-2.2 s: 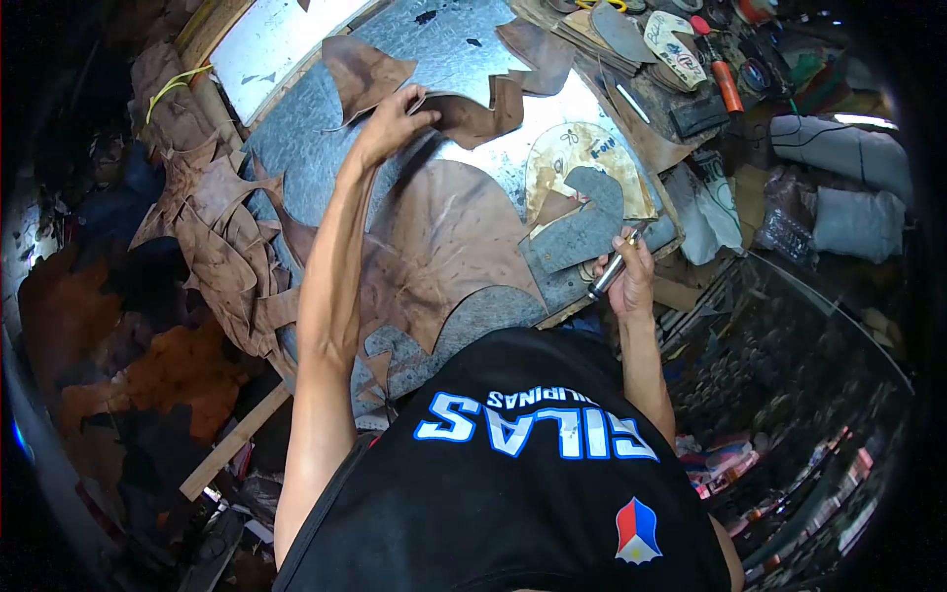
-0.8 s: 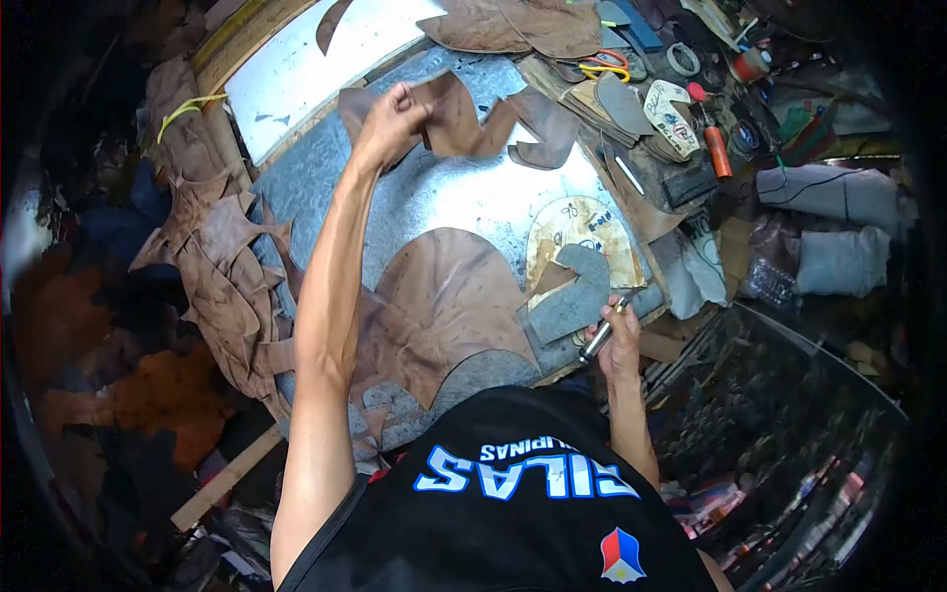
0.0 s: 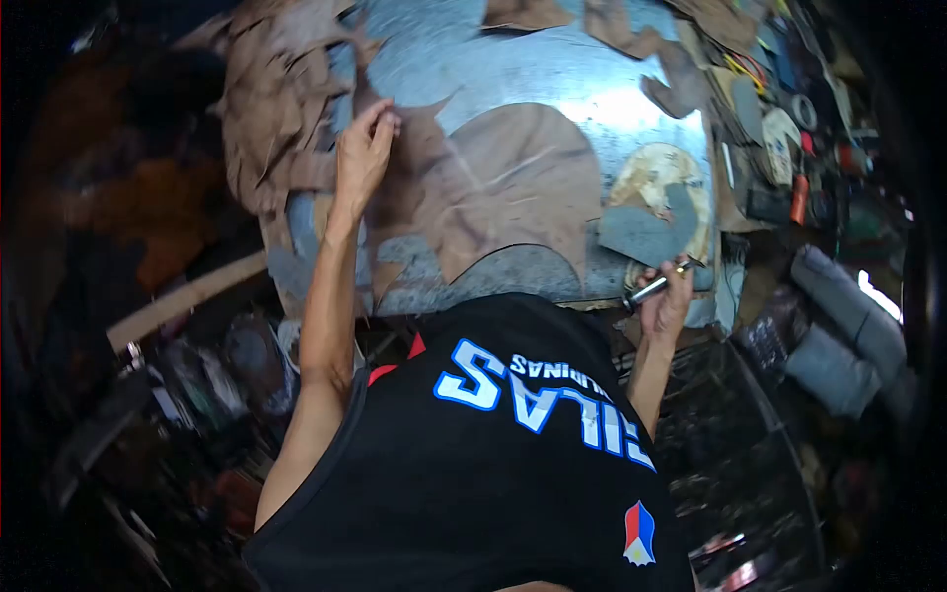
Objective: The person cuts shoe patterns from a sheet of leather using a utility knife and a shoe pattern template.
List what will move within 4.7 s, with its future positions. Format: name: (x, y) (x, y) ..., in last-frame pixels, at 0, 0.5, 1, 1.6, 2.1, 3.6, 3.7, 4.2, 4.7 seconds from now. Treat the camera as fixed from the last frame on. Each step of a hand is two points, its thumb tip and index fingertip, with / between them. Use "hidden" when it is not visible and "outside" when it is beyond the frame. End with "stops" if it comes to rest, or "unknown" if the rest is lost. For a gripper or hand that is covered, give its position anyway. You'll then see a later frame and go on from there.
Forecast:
utility knife: (651, 287) (643, 277) (619, 327) (638, 296) (621, 257) (653, 292) (645, 276) (619, 255) (639, 266)
J-shaped shoe pattern template: (651, 237) (607, 247) (619, 261) (627, 240) (584, 217) (641, 232) (625, 219) (579, 207) (609, 216)
large chalk-marked brown leather sheet: (481, 185) (466, 180) (468, 178) (463, 181) (460, 178) (476, 151) (477, 157) (462, 165) (455, 170)
left hand: (388, 117)/(387, 102) (360, 213)/(353, 200) (369, 190)/(364, 174) (367, 195)/(366, 177) (366, 194)/(365, 175) (538, 227)/(540, 183) (539, 273)/(545, 230) (492, 310)/(499, 298) (433, 273)/(430, 258)
right hand: (668, 263)/(677, 254) (629, 261)/(628, 257) (630, 288)/(641, 274) (645, 260)/(652, 253) (611, 226)/(616, 212) (663, 256)/(670, 248) (650, 236)/(657, 228) (608, 212)/(607, 204) (635, 223)/(637, 214)

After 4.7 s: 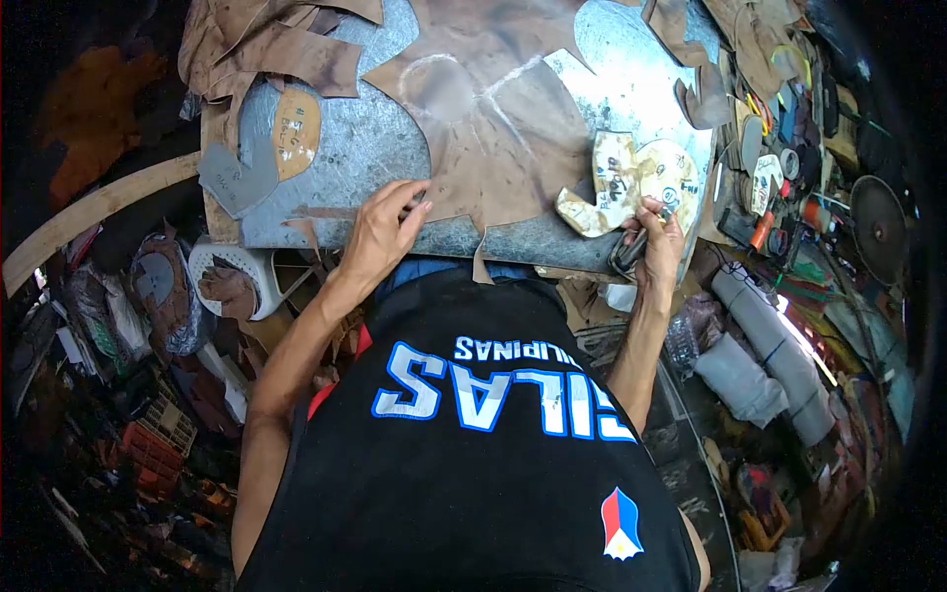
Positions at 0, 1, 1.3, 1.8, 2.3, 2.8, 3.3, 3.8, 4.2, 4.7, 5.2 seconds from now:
utility knife: (633, 249) (531, 290) (543, 259) (553, 235) (613, 264) (588, 252) (572, 256) (682, 248) (690, 258) (622, 226) (577, 195)
J-shaped shoe pattern template: (613, 192) (489, 225) (497, 201) (506, 180) (594, 195) (547, 201) (515, 198) (634, 228) (652, 218) (588, 169) (516, 170)
large chalk-marked brown leather sheet: (485, 96) (482, 94) (482, 94) (482, 94) (482, 94) (476, 82) (493, 61) (539, 153) (553, 155) (536, 153) (579, 144)
left hand: (427, 207)/(424, 188) (434, 215)/(437, 181) (439, 183)/(446, 153) (456, 148)/(460, 119) (441, 213)/(445, 169) (399, 79)/(395, 46) (409, 57)/(410, 39) (505, 235)/(510, 222) (432, 203)/(435, 160) (419, 197)/(427, 183) (458, 192)/(463, 147)
right hand: (641, 207)/(642, 200) (534, 241)/(541, 225) (541, 212)/(563, 188) (556, 184)/(566, 167) (633, 225)/(641, 218) (601, 213)/(603, 208) (573, 211)/(580, 208) (679, 212)/(678, 211) (703, 220)/(704, 218) (639, 188)/(644, 173) (574, 159)/(568, 144)

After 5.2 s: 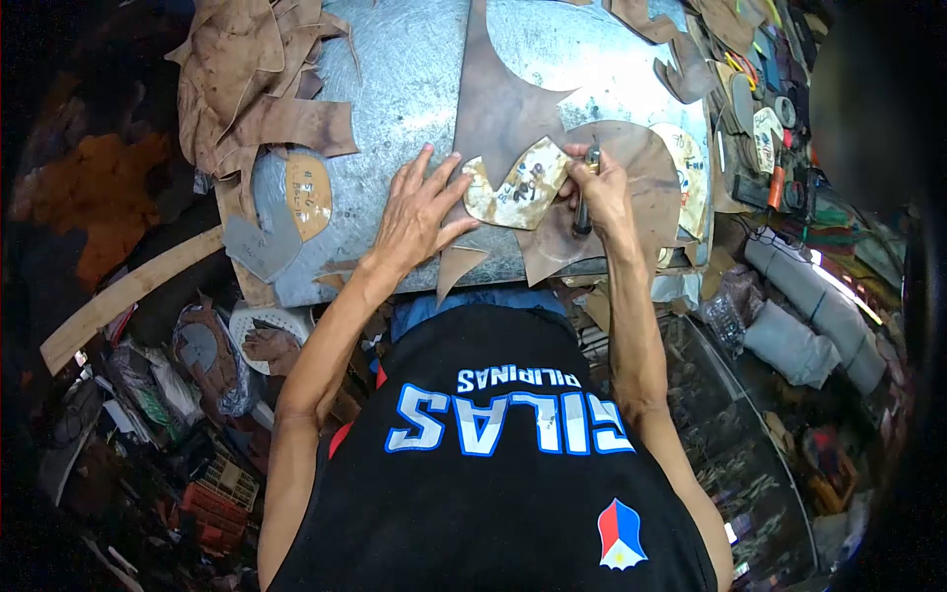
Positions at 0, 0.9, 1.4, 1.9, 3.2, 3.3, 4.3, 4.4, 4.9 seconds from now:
utility knife: (584, 200) (565, 167) (576, 198) (581, 328) (522, 103) (537, 102) (581, 128) (581, 131) (605, 190)
J-shaped shoe pattern template: (521, 189) (517, 156) (526, 173) (548, 280) (499, 171) (509, 167) (523, 167) stops
left hand: (471, 222)/(466, 178) (489, 207)/(474, 164) (504, 226)/(500, 198) (538, 295)/(549, 252) (470, 245)/(460, 228) (474, 208)/(464, 179) (486, 224)/(483, 182) (484, 222)/(480, 183) (487, 218)/(488, 166)
right hand: (573, 166)/(565, 152) (557, 160)/(558, 127) (562, 192)/(581, 164) (563, 315)/(561, 326) (520, 116)/(515, 118) (534, 116)/(529, 118) (563, 133)/(557, 135) (565, 138)/(561, 137) (589, 189)/(587, 167)

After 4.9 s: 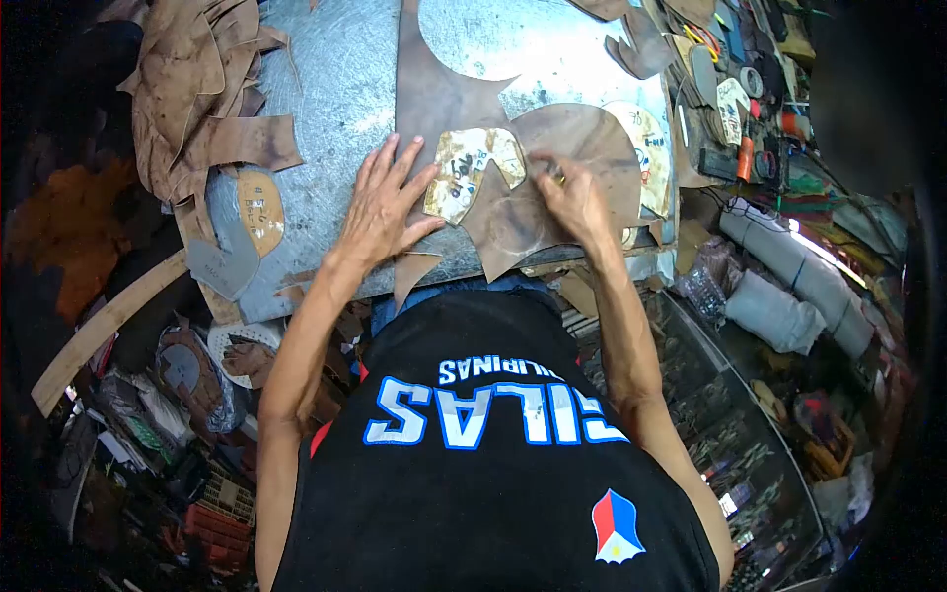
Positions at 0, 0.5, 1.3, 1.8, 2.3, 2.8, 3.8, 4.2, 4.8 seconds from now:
utility knife: (556, 176) (546, 182) (531, 192) (498, 224) (460, 262) (560, 256) (600, 300) (600, 288) (598, 263)
J-shaped shoe pattern template: (465, 164) (472, 162) (473, 160) (433, 182) (390, 213) (488, 219) (573, 253) (616, 206) (596, 180)
large chalk-marked brown leather sheet: (511, 192) (511, 192) (511, 192) (511, 192) (511, 192) (511, 192) (423, 131) (422, 127) (426, 134)
left hand: (436, 216)/(431, 164) (437, 216)/(449, 157) (461, 227)/(455, 158) (419, 243)/(422, 188) (367, 254)/(376, 218) (422, 202)/(417, 140) (393, 31)/outside (550, 188)/(545, 137) (485, 287)/(483, 242)
right hand: (540, 177)/(536, 154) (521, 194)/(533, 168) (520, 189)/(531, 161) (487, 236)/(487, 203) (436, 258)/(438, 225) (536, 246)/(532, 234) (596, 283)/(592, 274) (619, 253)/(629, 228) (607, 226)/(610, 219)

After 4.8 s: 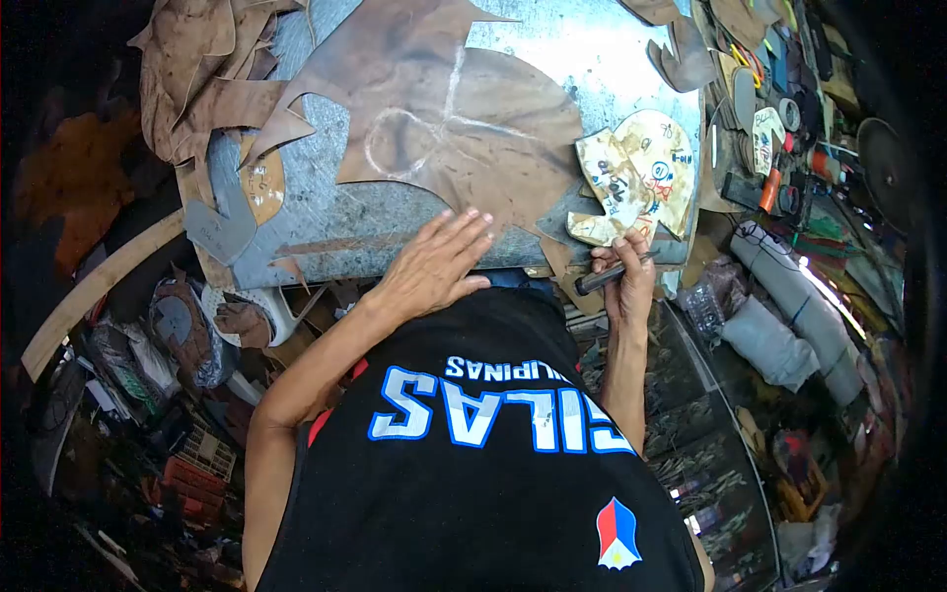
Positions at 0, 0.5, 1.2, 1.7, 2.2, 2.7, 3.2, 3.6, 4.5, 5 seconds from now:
utility knife: (604, 275) (593, 286) (579, 135) (570, 204) (581, 235) (639, 222) (575, 238) (526, 262) stops
J-shaped shoe pattern template: (616, 189) (626, 204) (515, 57) (526, 116) (562, 136) (588, 146) (543, 140) (500, 165) (486, 172) (483, 169)
large chalk-marked brown leather sheet: (444, 115) (442, 112) (434, 102) (433, 99) (419, 118) (416, 116) (415, 117) (420, 99) stops
left hand: (484, 284)/(489, 237) (399, 193)/(381, 147) (362, 183)/(354, 164) (355, 97)/(356, 81) (366, 203)/(353, 161) (334, 212)/(320, 183) (452, 218)/(433, 167) (444, 229)/(421, 160) (438, 209)/(443, 122) (429, 213)/(438, 119)
right hand: (620, 239)/(624, 231) (615, 255)/(623, 248) (565, 89)/(562, 85) (559, 156)/(563, 152) (589, 190)/(593, 175) (638, 176)/(639, 164) (571, 192)/(574, 182) (515, 219)/(522, 213) (509, 226)/(526, 198) (509, 214)/(533, 180)

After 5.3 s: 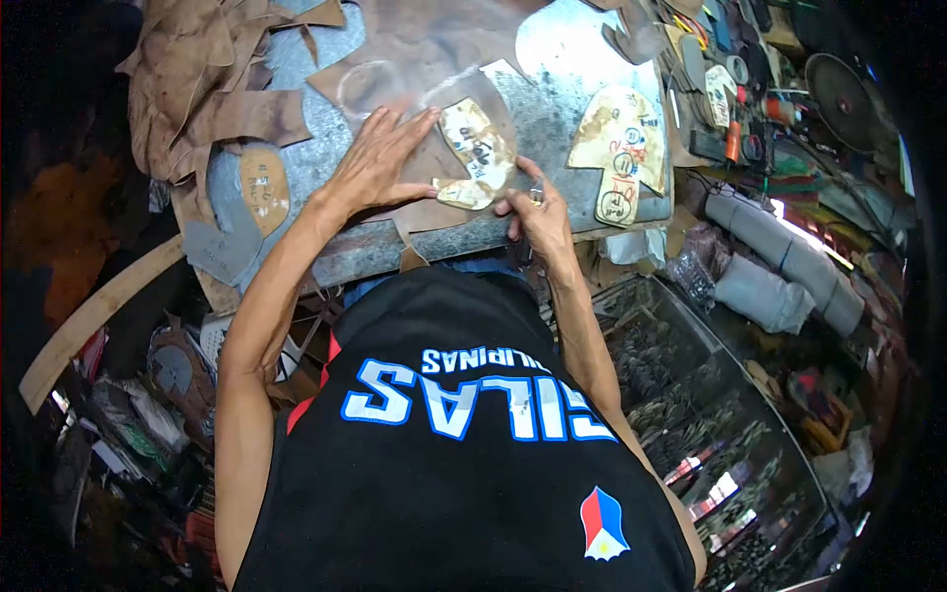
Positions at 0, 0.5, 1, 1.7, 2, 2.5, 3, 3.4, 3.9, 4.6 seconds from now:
utility knife: (527, 229) (537, 238) (531, 233) (535, 229) (534, 223) (535, 227) (533, 215) (583, 201) (590, 191) (591, 193)
J-shaped shoe pattern template: (478, 154) (491, 159) (483, 150) (481, 151) (480, 150) (481, 155) (482, 153) (548, 148) (547, 143) (545, 139)
large chalk-marked brown leather sheet: (425, 86) (425, 86) (425, 86) (425, 86) (425, 86) (425, 86) (425, 86) (415, 105) (420, 100) (412, 116)
left hand: (431, 190)/(436, 109) (448, 199)/(456, 117) (437, 187)/(446, 108) (433, 185)/(445, 109) (427, 183)/(443, 108) (431, 187)/(445, 109) (430, 186)/(438, 110) (465, 233)/(457, 166) (494, 233)/(471, 180) (446, 266)/(419, 239)
right hand: (513, 193)/(518, 161) (530, 192)/(530, 168) (519, 186)/(521, 159) (521, 188)/(519, 162) (521, 189)/(517, 165) (523, 186)/(516, 164) (518, 167)/(522, 161) (582, 153)/(585, 146) (581, 149)/(578, 142) (578, 151)/(575, 145)

